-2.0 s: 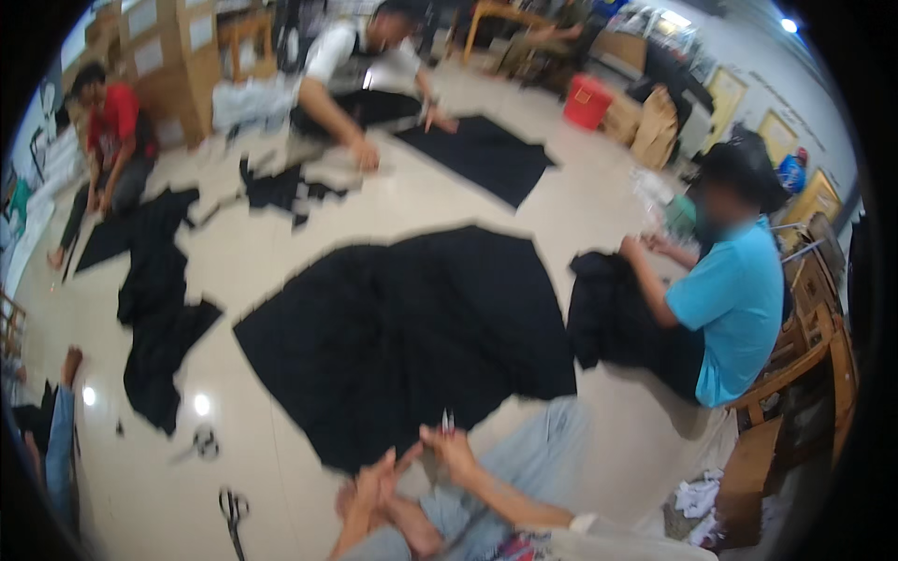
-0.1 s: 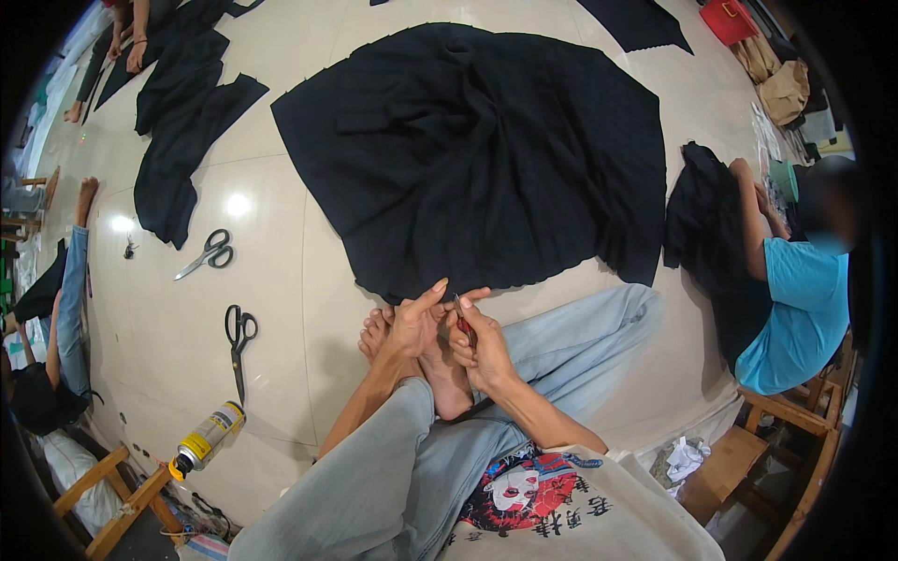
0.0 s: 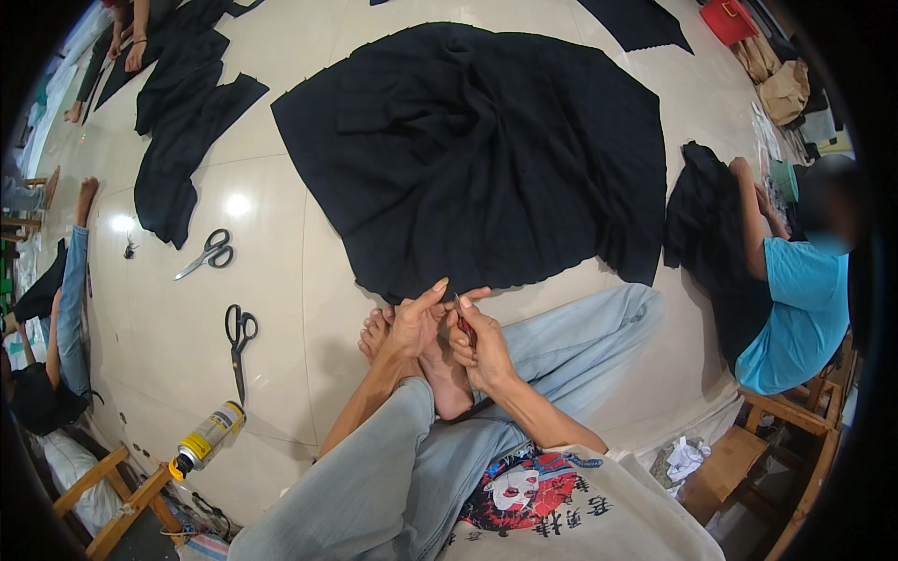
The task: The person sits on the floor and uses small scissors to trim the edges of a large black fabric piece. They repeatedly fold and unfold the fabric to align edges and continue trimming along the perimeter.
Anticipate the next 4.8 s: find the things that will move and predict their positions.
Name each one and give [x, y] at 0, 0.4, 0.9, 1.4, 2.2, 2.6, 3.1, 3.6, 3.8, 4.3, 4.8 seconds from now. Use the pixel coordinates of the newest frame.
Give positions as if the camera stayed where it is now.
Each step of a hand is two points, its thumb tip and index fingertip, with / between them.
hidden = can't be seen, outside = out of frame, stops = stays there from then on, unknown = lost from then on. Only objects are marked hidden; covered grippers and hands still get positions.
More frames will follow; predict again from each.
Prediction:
small red thread snips: [463, 321] [462, 315] [464, 336] [461, 316] [461, 316] [514, 326] [547, 275] [558, 276] [516, 333] [493, 323] [488, 325]
left hand: [438, 279]/[474, 304] [436, 275]/[466, 297] [428, 275]/[444, 291] [432, 274]/[476, 286] [437, 274]/[477, 288] [428, 273]/[449, 283] [459, 269]/[471, 282] [466, 279]/[473, 306] [458, 281]/[465, 308] [467, 290]/[497, 302] [462, 290]/[480, 319]
right hand: [468, 297]/[454, 322] [466, 293]/[453, 317] [468, 314]/[450, 337] [467, 297]/[450, 319] [467, 294]/[454, 319] [530, 297]/[490, 310] [529, 261]/[534, 290] [547, 261]/[536, 284] [527, 305]/[493, 328] [501, 302]/[482, 331] [496, 306]/[480, 336]

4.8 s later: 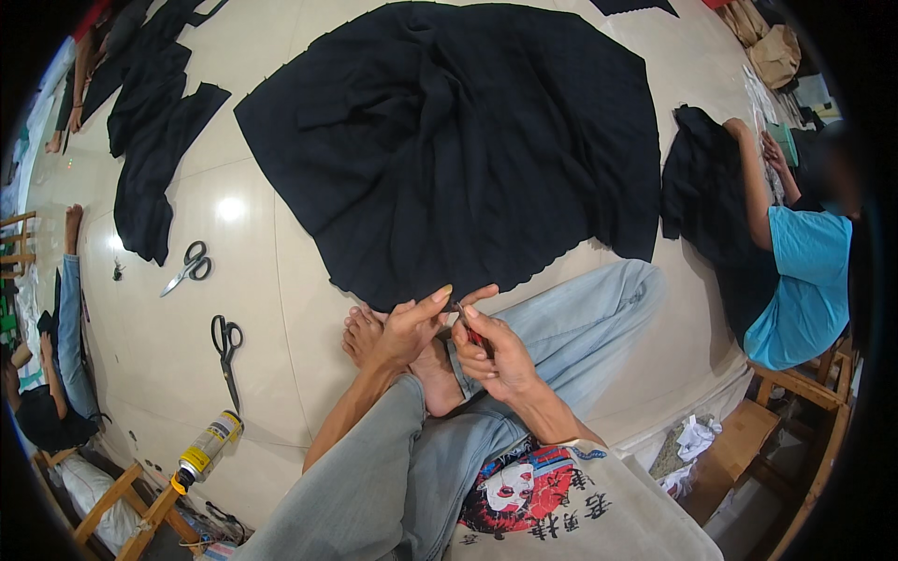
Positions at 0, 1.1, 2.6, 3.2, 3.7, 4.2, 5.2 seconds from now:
small red thread snips: [469, 327] [524, 284] [533, 280] [494, 330] [486, 324] [486, 323] [524, 282]
left hand: [439, 290]/[460, 320] [442, 277]/[469, 286] [446, 274]/[463, 274] [454, 284]/[476, 295] [449, 286]/[477, 299] [444, 287]/[475, 299] [450, 274]/[485, 285]
right hand: [476, 305]/[460, 339] [504, 268]/[499, 295] [513, 264]/[515, 297] [506, 306]/[476, 340] [498, 299]/[472, 332] [495, 299]/[472, 333] [506, 272]/[507, 296]

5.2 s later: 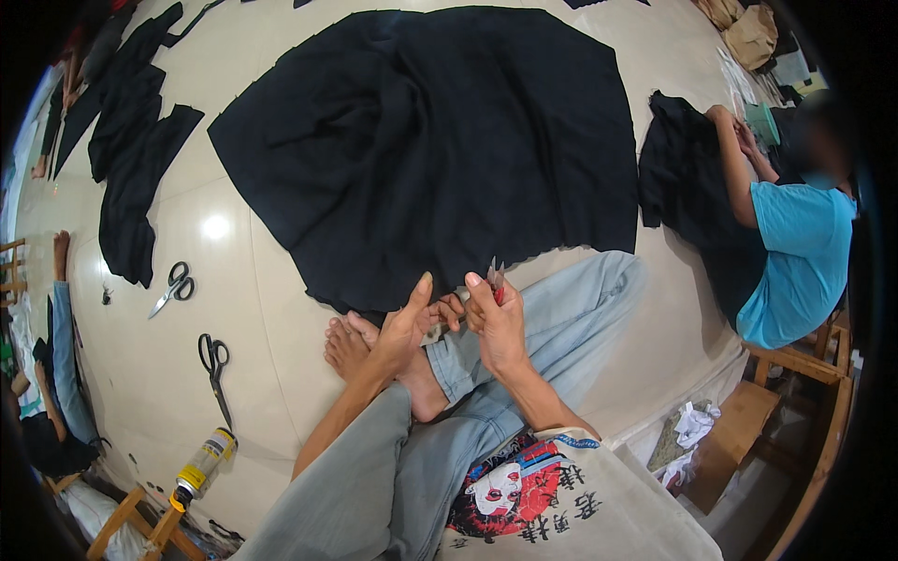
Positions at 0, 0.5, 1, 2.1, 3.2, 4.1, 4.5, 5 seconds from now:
small red thread snips: [495, 282] [495, 289] [492, 318] [503, 274] [519, 275] [466, 323] [465, 325] [495, 326]
left hand: [421, 279]/[458, 288] [420, 286]/[442, 296] [419, 288]/[442, 309] [411, 285]/[438, 294] [423, 290]/[441, 304] [427, 292]/[459, 299] [421, 299]/[455, 308] [415, 293]/[456, 294]
right hand: [476, 273]/[480, 298] [475, 280]/[469, 298] [510, 294]/[474, 310] [498, 263]/[503, 289] [497, 265]/[511, 295] [474, 304]/[452, 333] [472, 304]/[456, 333] [504, 302]/[478, 327]

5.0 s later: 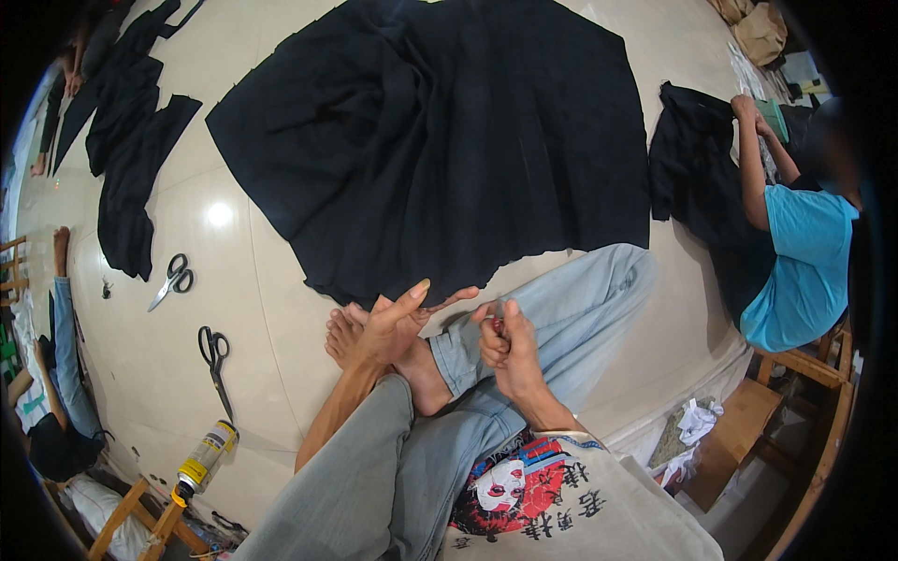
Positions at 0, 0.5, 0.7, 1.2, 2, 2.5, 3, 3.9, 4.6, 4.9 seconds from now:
large black fabric piece: [436, 142] [460, 115] [462, 107] [471, 103] [489, 100] [457, 135] [459, 140] [450, 140] [456, 139] [458, 140]
small red thread snips: [498, 321] [498, 282] [494, 277] [504, 272] [484, 321] [481, 308] [478, 303] [535, 266] [477, 318] [480, 312]
left hand: [416, 286]/[459, 288] [423, 267]/[472, 265] [418, 264]/[457, 267] [423, 259]/[432, 280] [443, 236]/[464, 269] [443, 260]/[452, 299] [447, 265]/[456, 302] [442, 248]/[458, 275] [444, 259]/[450, 305] [444, 264]/[456, 300]
right hand: [508, 297]/[481, 322] [468, 270]/[476, 293] [465, 268]/[475, 290] [479, 263]/[484, 285] [499, 294]/[462, 307] [495, 285]/[462, 309] [491, 279]/[466, 307] [513, 248]/[519, 282] [491, 296]/[458, 318] [489, 290]/[464, 311]

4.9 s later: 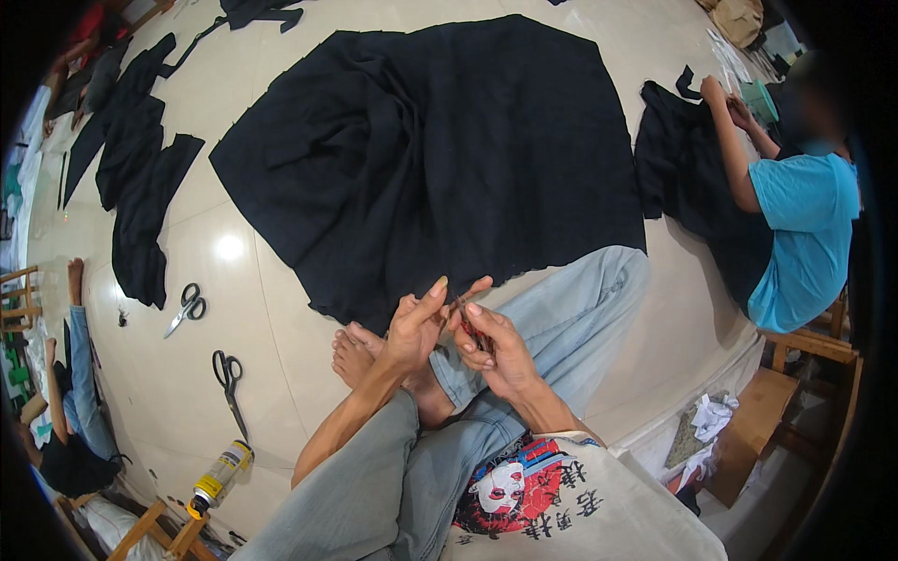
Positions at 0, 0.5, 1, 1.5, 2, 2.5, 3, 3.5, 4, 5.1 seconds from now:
small red thread snips: [470, 325] [471, 318] [519, 272] [530, 280] [477, 323] [481, 319] [520, 271] [515, 290] [475, 329] [536, 278]
left hand: [433, 283]/[446, 315] [433, 287]/[449, 310] [438, 269]/[466, 276] [441, 275]/[449, 314] [440, 283]/[457, 313] [443, 288]/[449, 318] [438, 274]/[455, 305] [443, 283]/[453, 312] [441, 287]/[458, 317] [457, 269]/[478, 297]
right hand: [478, 303]/[455, 326] [485, 300]/[466, 325] [497, 258]/[508, 290] [519, 270]/[502, 294] [490, 299]/[459, 330] [491, 294]/[466, 327] [500, 262]/[508, 294] [501, 274]/[497, 303] [486, 306]/[458, 331] [517, 265]/[526, 295]

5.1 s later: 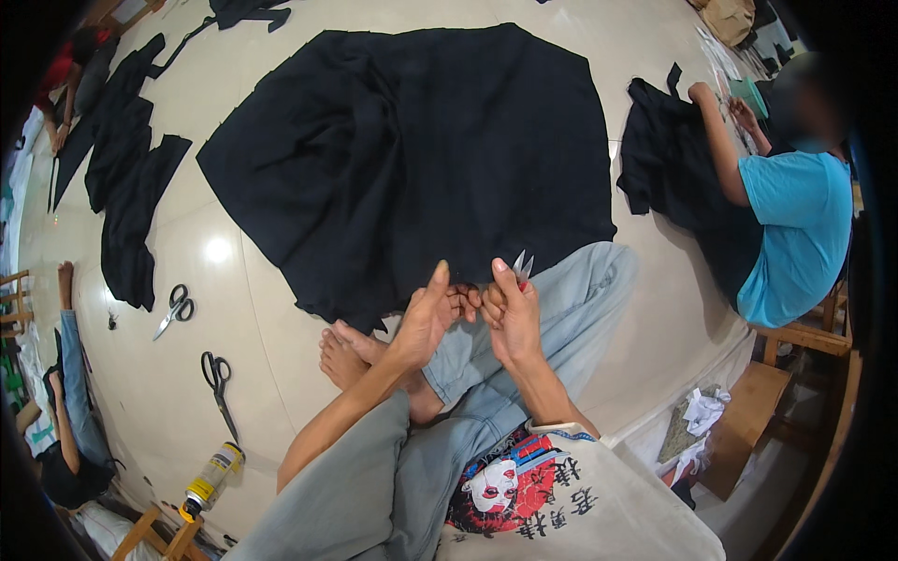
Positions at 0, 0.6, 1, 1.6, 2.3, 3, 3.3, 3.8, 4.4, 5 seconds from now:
small red thread snips: [521, 273] [502, 327] [471, 326] [468, 328] [496, 329] [524, 289] [509, 308] [478, 324] [519, 314] [529, 290]
left hand: [441, 266]/[463, 293] [434, 281]/[446, 320] [435, 286]/[449, 327] [434, 284]/[451, 324] [429, 286]/[446, 314] [442, 273]/[462, 288] [446, 278]/[459, 312] [447, 286]/[456, 329] [442, 280]/[459, 319] [455, 281]/[459, 316]
right hand: [501, 260]/[511, 291] [517, 299]/[480, 324] [486, 303]/[453, 333] [483, 305]/[454, 335] [504, 300]/[479, 320] [502, 276]/[493, 294] [515, 299]/[489, 315] [493, 304]/[459, 330] [531, 293]/[501, 310] [510, 275]/[511, 299]

